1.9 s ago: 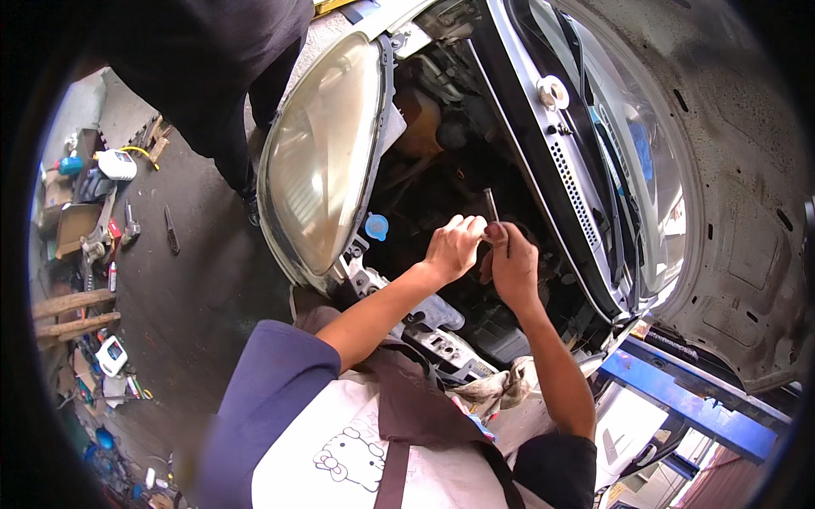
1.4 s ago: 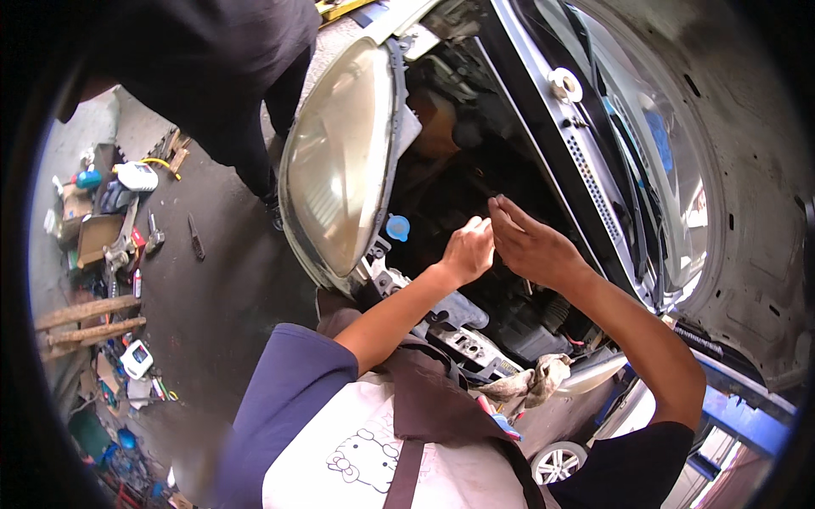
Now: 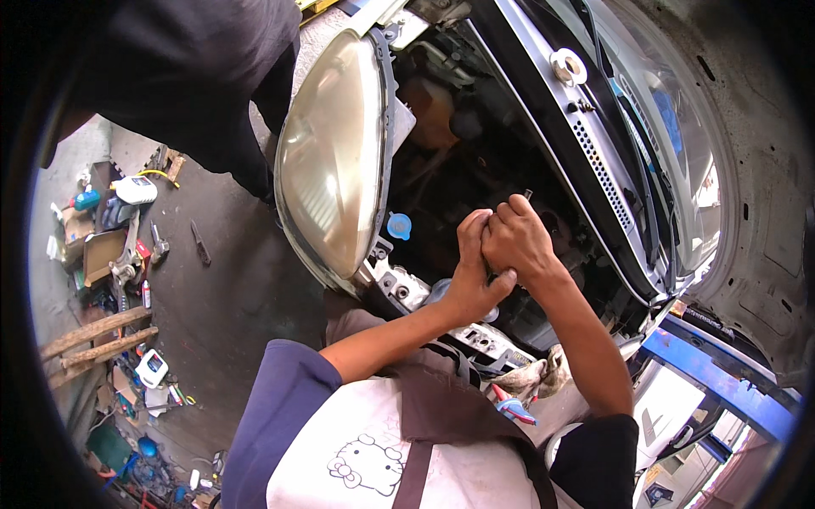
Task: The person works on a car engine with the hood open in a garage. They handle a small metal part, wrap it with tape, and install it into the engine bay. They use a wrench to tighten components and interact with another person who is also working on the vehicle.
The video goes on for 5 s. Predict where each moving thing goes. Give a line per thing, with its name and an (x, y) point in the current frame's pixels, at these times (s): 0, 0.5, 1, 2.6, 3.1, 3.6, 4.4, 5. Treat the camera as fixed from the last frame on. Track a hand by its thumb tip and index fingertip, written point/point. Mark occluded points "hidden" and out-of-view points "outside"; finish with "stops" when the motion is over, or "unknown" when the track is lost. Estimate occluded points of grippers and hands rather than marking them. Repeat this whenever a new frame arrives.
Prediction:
T-handle socket wrench: (507, 235) (532, 242) (542, 270) (498, 269) (530, 324) (449, 443) (409, 404) (407, 401)
left hand: (509, 266)/(486, 213) (521, 250)/(522, 230) (531, 270)/(534, 259) (497, 267)/(498, 251) (508, 317)/(521, 306) (395, 277)/(395, 272) (412, 207)/(415, 189) (413, 207)/(411, 191)
right hand: (491, 239)/(499, 235) (537, 253)/(549, 255) (546, 273)/(562, 285) (501, 244)/(511, 255) (548, 353)/(551, 350) (463, 446)/(458, 441) (423, 397)/(417, 398) (417, 394)/(411, 395)

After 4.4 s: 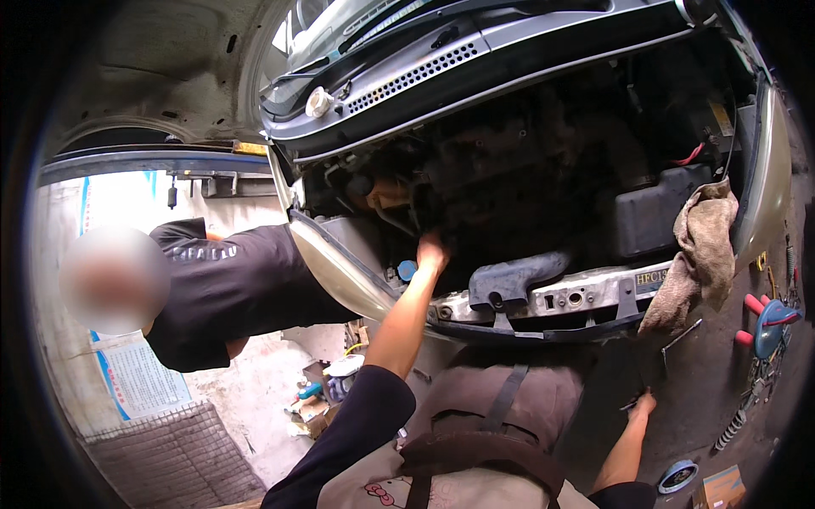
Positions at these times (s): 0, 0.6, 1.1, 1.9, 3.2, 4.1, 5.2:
T-handle socket wrench: (635, 401) (626, 400) (622, 406) (613, 403) hidden hidden hidden
small metal fitting: (344, 92) (344, 92) (344, 92) (344, 92) (344, 92) (344, 92) (566, 356)
left hand: (453, 239)/(445, 225) (452, 239)/(446, 230) (454, 235)/(444, 227) (450, 231)/(446, 225) (446, 256)/(441, 249) (461, 276)/(457, 270) (446, 277)/(444, 267)
right hand: (649, 385)/(642, 389) (635, 386)/(629, 392) (630, 390)/(625, 395) (617, 391)/(613, 395) (634, 375)/(640, 369) (371, 91)/(365, 81) (575, 353)/(578, 340)

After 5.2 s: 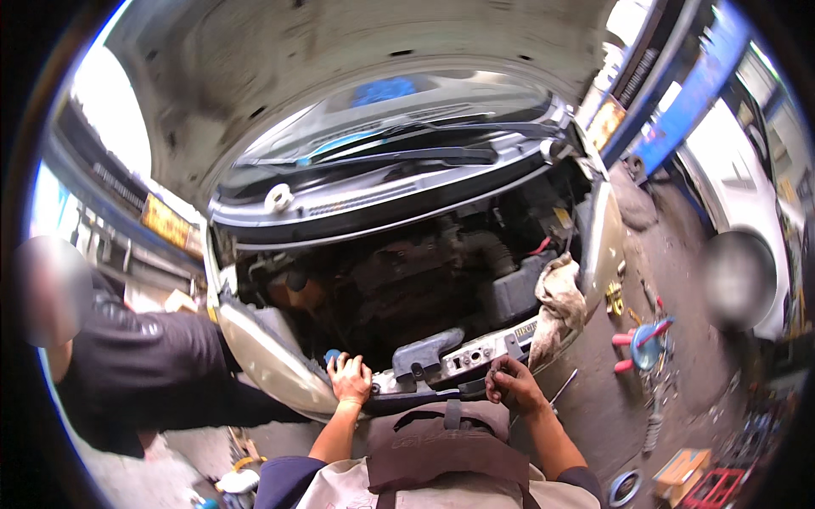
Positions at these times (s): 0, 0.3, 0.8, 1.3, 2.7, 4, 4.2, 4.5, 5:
metal housing with pipe stubs: hidden hidden hidden (402, 294) (416, 322) (430, 382) (438, 393) (434, 405) (404, 406)
small metal fitting: (494, 375) (526, 354) (531, 375) (488, 356) (428, 315) hidden hidden hidden hidden
left hand: (364, 366)/(360, 358) (372, 322)/(367, 307) (398, 255)/(396, 242) (398, 307)/(392, 294) (391, 325)/(390, 320) (390, 367)/(397, 336) (390, 381)/(403, 348) (409, 378)/(411, 348) (365, 370)/(374, 369)
right hand: (498, 374)/(495, 368) (532, 360)/(524, 348) (536, 376)/(530, 370) (488, 360)/(486, 359) (435, 320)/(433, 313) (473, 397)/(452, 395) (480, 409)/(458, 408) (475, 420)/(455, 420) (450, 409)/(435, 394)

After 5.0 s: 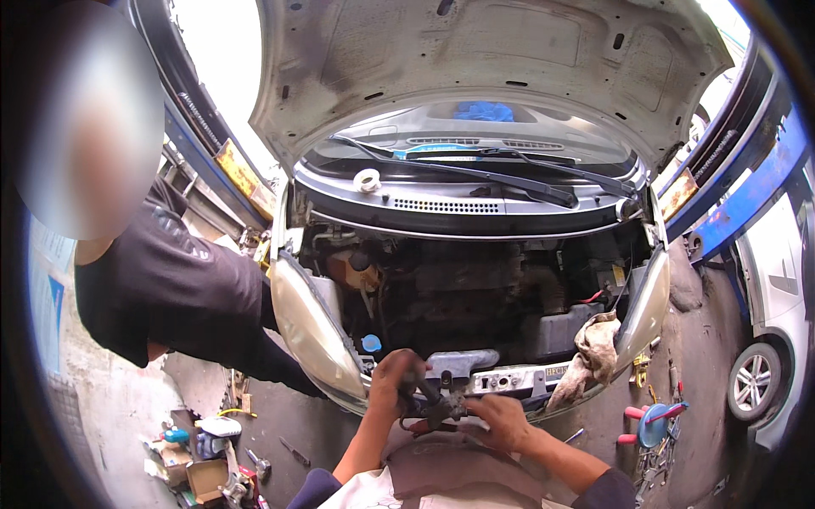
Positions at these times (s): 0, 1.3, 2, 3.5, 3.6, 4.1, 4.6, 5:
white tape spool: (367, 181) (376, 178) (444, 279) (403, 182) stops
thin roll of sealing tape: (628, 209) (628, 209) (628, 209) (624, 210) (625, 204) (513, 353) (474, 374) (456, 399)
metal housing with pipe stubs: (430, 401) (442, 378) (417, 374) (463, 416) (469, 400) (484, 379) (447, 385) (427, 412)
left hand: (407, 357)/(415, 358) (443, 364)/(457, 369) (418, 353)/(422, 357) (471, 405)/(471, 401) (484, 389)/(481, 386) (504, 369)/(489, 351) (467, 379)/(462, 376) (442, 396)/(433, 392)
right hand: (472, 417)/(464, 399) (384, 173)/(398, 172) (456, 277)/(455, 267) (617, 207)/(621, 207) (614, 202)/(616, 204) (519, 330)/(503, 345) (478, 382)/(479, 359) (457, 400)/(449, 384)

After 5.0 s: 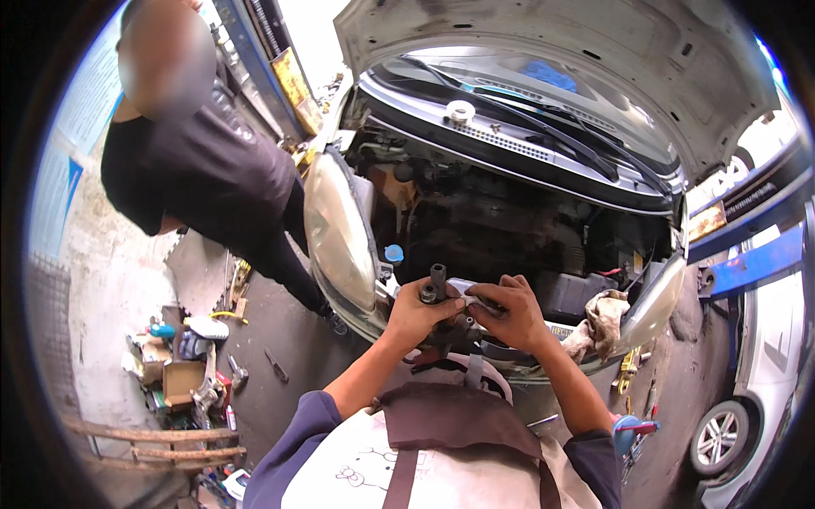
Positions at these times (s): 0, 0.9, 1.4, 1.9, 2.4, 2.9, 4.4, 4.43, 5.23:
thin roll of sealing tape: (481, 304) (462, 322) (478, 326) (477, 327) (474, 328) (478, 318) (486, 326) (486, 327) (504, 331)
metal housing with pipe stubs: (443, 318) (438, 375) (437, 383) (439, 382) (434, 387) (443, 387) (457, 386) stops
left hand: (463, 303)/(454, 299) (462, 346)/(460, 327) (465, 335)/(468, 338) (450, 326)/(458, 351) (449, 331)/(456, 359) (481, 338)/(476, 369) (479, 345)/(480, 333) (478, 345)/(480, 335) (486, 361)/(480, 377)
right hand: (476, 313)/(473, 294) (462, 326)/(462, 324) (472, 333)/(474, 331) (475, 342)/(475, 333) (466, 342)/(459, 325) (486, 331)/(464, 319) (499, 350)/(496, 339) (498, 351)/(496, 341) (498, 358)/(478, 331)

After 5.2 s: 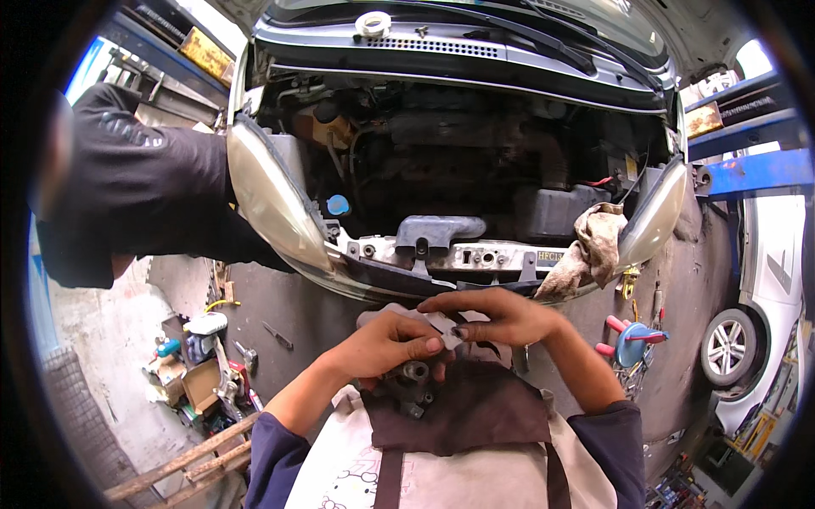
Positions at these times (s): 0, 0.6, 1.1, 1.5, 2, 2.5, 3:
thin roll of sealing tape: (443, 326) (438, 273) (457, 243) (445, 231) (441, 237) (447, 281) (464, 311)
metal housing with pipe stubs: (413, 382) (421, 352) (420, 289) (414, 269) (415, 282) (411, 330) (421, 377)
left hand: (441, 345)/(444, 355) (443, 311)/(452, 299) (436, 253)/(443, 250) (432, 238)/(437, 243) (431, 246)/(443, 246) (431, 292)/(449, 288) (468, 343)/(461, 352)
right hand: (458, 336)/(428, 303) (448, 302)/(440, 257) (453, 254)/(451, 227) (446, 239)/(444, 225) (450, 248)/(446, 236) (451, 294)/(446, 276) (477, 325)/(449, 307)

